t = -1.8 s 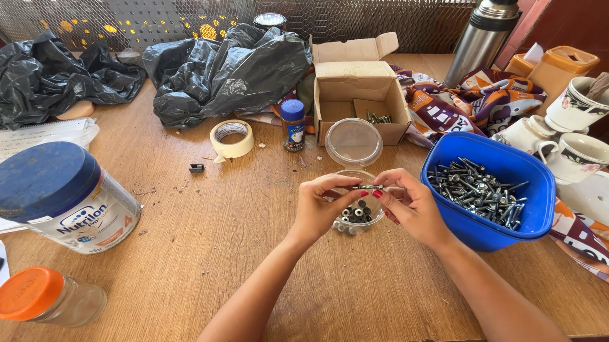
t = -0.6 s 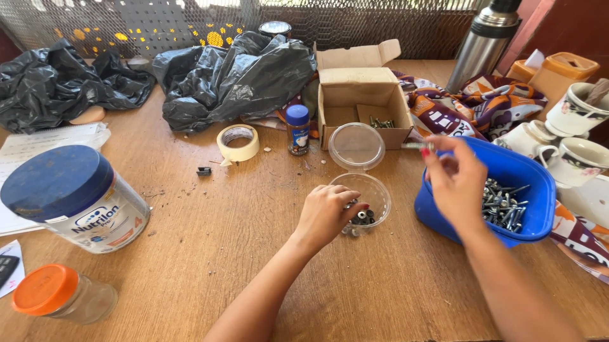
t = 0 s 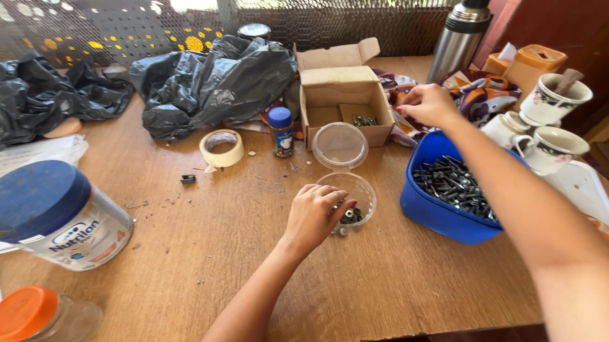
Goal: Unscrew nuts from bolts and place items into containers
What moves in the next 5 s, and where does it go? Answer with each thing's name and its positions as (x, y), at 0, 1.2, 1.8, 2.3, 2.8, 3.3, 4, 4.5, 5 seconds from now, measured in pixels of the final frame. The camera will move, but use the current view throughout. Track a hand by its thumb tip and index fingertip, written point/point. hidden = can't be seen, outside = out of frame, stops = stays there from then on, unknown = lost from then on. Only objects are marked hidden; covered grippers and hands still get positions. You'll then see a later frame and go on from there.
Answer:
silver hex-head bolt: hidden hidden (355, 178) (359, 184) (366, 192) (360, 187) (362, 189) (361, 188) (368, 197)
small dark washer nut: hidden hidden (361, 176) (366, 183) (367, 184) (369, 186) (370, 189) (367, 188) hidden
left hand: (351, 203)/(348, 196) (351, 203)/(347, 198) (348, 184)/(352, 181) (351, 187)/(350, 181) (359, 196)/(358, 190) (353, 190)/(352, 187) (355, 192)/(354, 188) (354, 192)/(354, 189) (363, 199)/(362, 195)
right hand: (401, 109)/(403, 104) (439, 161)/(436, 151) (365, 181)/(360, 169) (367, 193)/(366, 175) (372, 181)/(370, 205) (370, 193)/(368, 186) (367, 197)/(367, 184) (363, 199)/(365, 179) (373, 184)/(374, 214)

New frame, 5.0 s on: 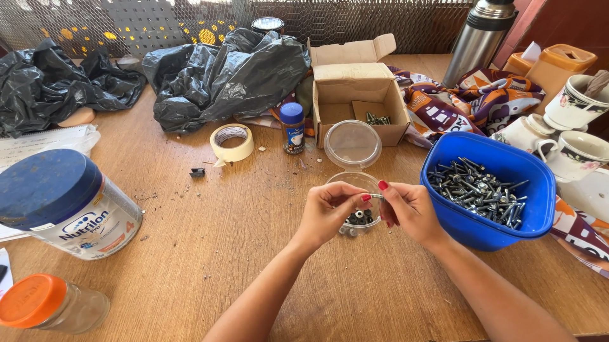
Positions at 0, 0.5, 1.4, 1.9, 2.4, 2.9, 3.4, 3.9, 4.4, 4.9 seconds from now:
right hand: (382, 183)/(382, 214) (377, 187)/(372, 196) (371, 197)/(373, 178) (381, 184)/(378, 212) (377, 188)/(372, 203) (374, 194)/(373, 187) (376, 199)/(376, 188) (373, 202)/(374, 187) (373, 196)/(372, 183) (384, 179)/(378, 203)

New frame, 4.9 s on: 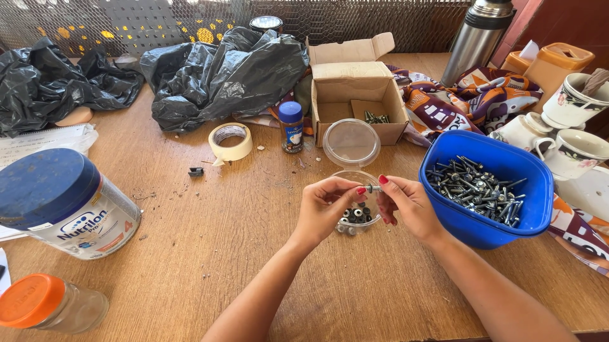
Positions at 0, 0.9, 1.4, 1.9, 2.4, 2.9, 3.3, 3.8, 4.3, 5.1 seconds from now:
right hand: (383, 177)/(377, 201) (374, 194)/(373, 184) (375, 184)/(368, 196) (376, 186)/(366, 194) (377, 188)/(369, 187) (376, 176)/(378, 210) (372, 190)/(370, 179) (379, 178)/(380, 207) (382, 171)/(372, 208) (376, 183)/(373, 182)

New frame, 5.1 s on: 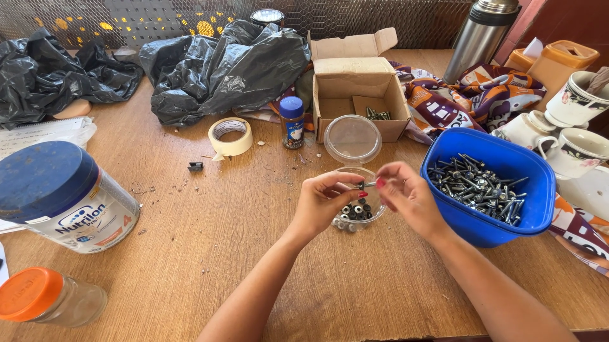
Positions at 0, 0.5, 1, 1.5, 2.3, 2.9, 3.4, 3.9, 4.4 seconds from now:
silver hex-head bolt: (368, 184) (366, 183) (371, 187) (370, 182) (381, 101) hidden hidden hidden hidden
left hand: (367, 198)/(363, 181) (365, 194)/(360, 180) (367, 196)/(364, 180) (367, 190)/(361, 179) (358, 201)/(353, 193) (359, 203)/(353, 198) (359, 201)/(353, 195) (361, 188)/(361, 181) (348, 182)/(353, 179)
right hand: (378, 181)/(376, 180) (376, 183)/(370, 179) (382, 176)/(369, 185) (375, 183)/(379, 180) (385, 104)/(387, 93) (445, 160)/(436, 159) (443, 172)/(441, 165) (369, 188)/(361, 180) (370, 188)/(369, 175)

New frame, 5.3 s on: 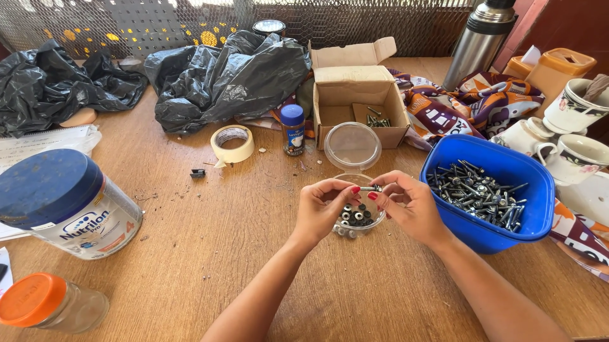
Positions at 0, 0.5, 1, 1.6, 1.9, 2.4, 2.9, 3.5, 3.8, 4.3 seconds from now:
left hand: (358, 190)/(360, 188) (360, 191)/(362, 191) (365, 195)/(367, 194) (361, 192)/(363, 192) (368, 198)/(370, 198) (359, 190)/(361, 191) (365, 198)/(367, 196) (361, 191)/(363, 191) (366, 198)/(368, 196) (362, 192)/(364, 192)
right hand: (372, 195)/(373, 184) (368, 199)/(372, 178) (375, 189)/(373, 205) (374, 201)/(374, 186) (379, 187)/(378, 211) (373, 197)/(374, 183) (379, 187)/(374, 201) (371, 198)/(372, 186) (375, 189)/(374, 208) (369, 200)/(374, 179)

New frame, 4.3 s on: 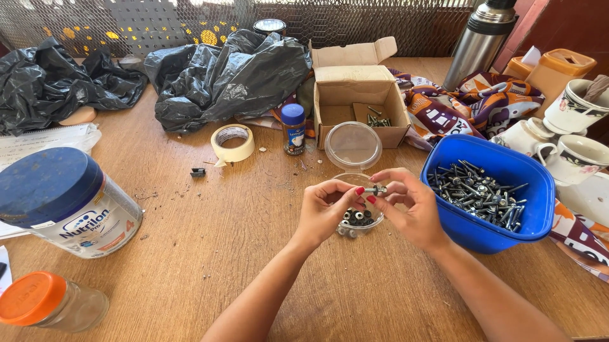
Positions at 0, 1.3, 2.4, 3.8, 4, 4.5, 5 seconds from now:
left hand: (364, 191)/(365, 191) (365, 195)/(366, 194) (373, 202)/(373, 200) (362, 191)/(363, 191) (366, 196)/(367, 194) stops
right hand: (369, 199)/(375, 179) (374, 194)/(372, 192) (379, 187)/(381, 216) (366, 199)/(369, 187) (372, 192)/(369, 194) (369, 199)/(369, 196) (373, 191)/(369, 198)

